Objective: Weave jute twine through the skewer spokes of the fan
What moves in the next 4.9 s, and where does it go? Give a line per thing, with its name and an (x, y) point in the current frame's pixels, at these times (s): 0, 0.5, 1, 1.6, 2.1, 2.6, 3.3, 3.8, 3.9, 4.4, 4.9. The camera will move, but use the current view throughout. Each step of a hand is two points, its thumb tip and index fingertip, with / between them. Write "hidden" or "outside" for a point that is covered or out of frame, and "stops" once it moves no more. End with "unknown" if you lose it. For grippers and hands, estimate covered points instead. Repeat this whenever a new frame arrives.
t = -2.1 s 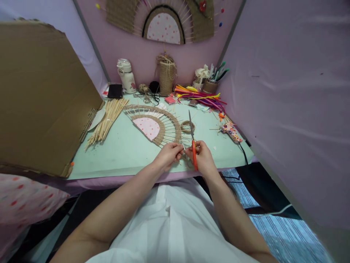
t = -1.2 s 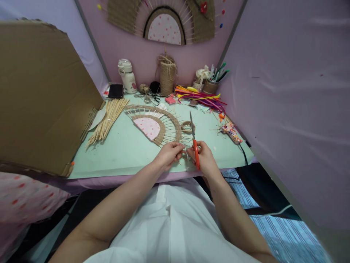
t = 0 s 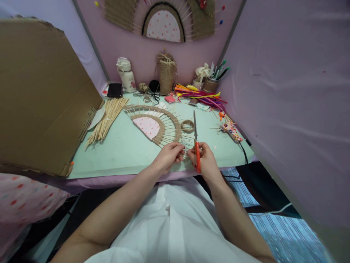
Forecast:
red and yellow handled scissors: (196, 145) (214, 134) stops
left hand: (187, 147)/(185, 150) (188, 157)/(186, 150) (185, 156)/(185, 149) (184, 155)/(185, 157) (184, 154)/(183, 157) (183, 154)/(183, 156) (182, 156)/(179, 158) (183, 156)/(180, 158) (183, 155)/(182, 156) (186, 145)/(179, 153) (180, 144)/(172, 152)
right hand: (186, 152)/(195, 149) (214, 140)/(217, 136) (188, 153)/(188, 154) (188, 151)/(187, 155) (194, 144)/(192, 148) (185, 152)/(184, 153) (189, 148)/(189, 151) (186, 147)/(185, 148) (184, 147)/(184, 151) (185, 142)/(185, 146) (185, 133)/(185, 137)

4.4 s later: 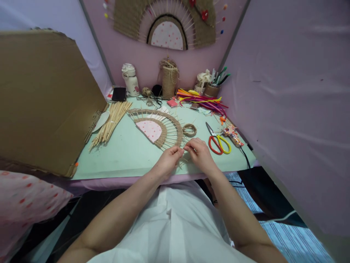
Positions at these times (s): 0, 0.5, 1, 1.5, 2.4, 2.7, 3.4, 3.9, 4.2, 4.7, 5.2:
left hand: (188, 149)/(181, 156) (182, 147)/(174, 155) (184, 146)/(181, 152) (189, 139)/(184, 147) (180, 140)/(178, 149) (175, 137)/(176, 146) (171, 139)/(173, 144) (170, 141)/(171, 146) (167, 142)/(163, 151) (171, 143)/(168, 150) (177, 153)/(175, 160)
right hand: (186, 146)/(187, 150) (187, 136)/(186, 141) (185, 146)/(186, 145) (194, 130)/(194, 136) unknown

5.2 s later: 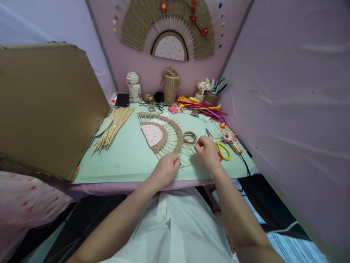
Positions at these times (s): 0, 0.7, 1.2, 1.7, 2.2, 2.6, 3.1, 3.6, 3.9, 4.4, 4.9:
skewer and jute fan with dotted center: (161, 134) (161, 132) (161, 133) (161, 133) (163, 132) (163, 125) (138, 123) (134, 126) (128, 100) (129, 94) (134, 83)
coil of jute twine: (189, 138) (189, 138) (189, 138) (189, 138) (189, 138) (189, 138) (169, 155) (170, 147) (170, 143) (192, 140) (195, 136)
left hand: (178, 158)/(176, 165) (178, 157)/(178, 165) (187, 180)/(187, 182) (187, 206)/(194, 200) (151, 140)/(146, 135) (163, 135)/(163, 133) (128, 133)/(130, 129) (125, 140)/(127, 135) (121, 113)/(124, 109) (125, 105)/(129, 102) (138, 101)/(142, 99)
right hand: (195, 145)/(194, 149) (188, 150)/(187, 153) (219, 175)/(226, 186) (199, 162)/(194, 160) (174, 144)/(173, 134) (173, 147)/(172, 137) (187, 111)/(184, 112) unknown

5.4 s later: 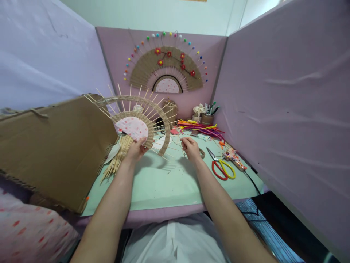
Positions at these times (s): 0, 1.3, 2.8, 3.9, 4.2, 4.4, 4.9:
skewer and jute fan with dotted center: (139, 123) (136, 124) (146, 122) (153, 125) (156, 135) (159, 140) (157, 144)
left hand: (147, 137)/(148, 133) (147, 136)/(145, 133) (158, 135)/(156, 132) (162, 134)/(162, 132) (160, 141)/(161, 138) (165, 145)/(166, 142) (173, 154)/(176, 151)
right hand: (183, 138)/(181, 140) (178, 147)/(176, 142) (182, 153)/(184, 151) (187, 150)/(186, 148) (185, 151)/(184, 149) (185, 151)/(184, 151) (182, 158)/(182, 156)

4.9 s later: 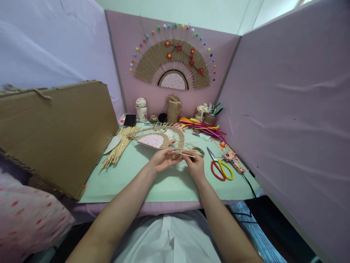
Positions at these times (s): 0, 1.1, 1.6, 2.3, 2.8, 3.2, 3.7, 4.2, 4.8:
skewer and jute fan with dotted center: (159, 138) (149, 137) (163, 139) (159, 140) (161, 138) (168, 140) (164, 138) (161, 138) (168, 157)
left hand: (174, 150)/(177, 147) (168, 152)/(171, 147) (175, 158)/(180, 150) (170, 161)/(175, 147) (169, 162)/(173, 150) (171, 166)/(178, 153) (166, 164)/(173, 151) (159, 169)/(169, 156) (165, 180)/(174, 167)
right hand: (183, 155)/(183, 153) (190, 156)/(190, 157) (188, 156)/(188, 157) (194, 154)/(193, 154) (196, 154)/(195, 154) (190, 154)/(191, 156) (195, 154)/(194, 155) (194, 154)/(193, 154) (189, 155)/(185, 152)

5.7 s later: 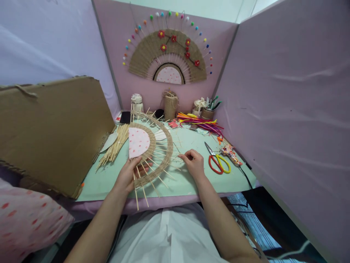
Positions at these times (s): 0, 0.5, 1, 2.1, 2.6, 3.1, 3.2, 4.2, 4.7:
skewer and jute fan with dotted center: (149, 146) (150, 149) (160, 150) (146, 152) (154, 154) (146, 127) (146, 119) (118, 104) (96, 92)
coil of jute twine: hidden hidden hidden hidden hidden (168, 165) (165, 161) (191, 114) (187, 134)
left hand: (143, 158)/(143, 153) (140, 159)/(143, 156) (149, 161)/(153, 157) (129, 162)/(133, 158) (136, 164)/(143, 160) (130, 140)/(138, 136) (129, 134)/(136, 128) unknown
right hand: (181, 154)/(186, 159) (184, 152)/(185, 153) (184, 153)/(183, 154) (179, 158)/(180, 160) (182, 154)/(181, 157) (177, 153)/(174, 146) (176, 150)/(169, 144) (201, 108)/(201, 108) (214, 110)/(210, 111)

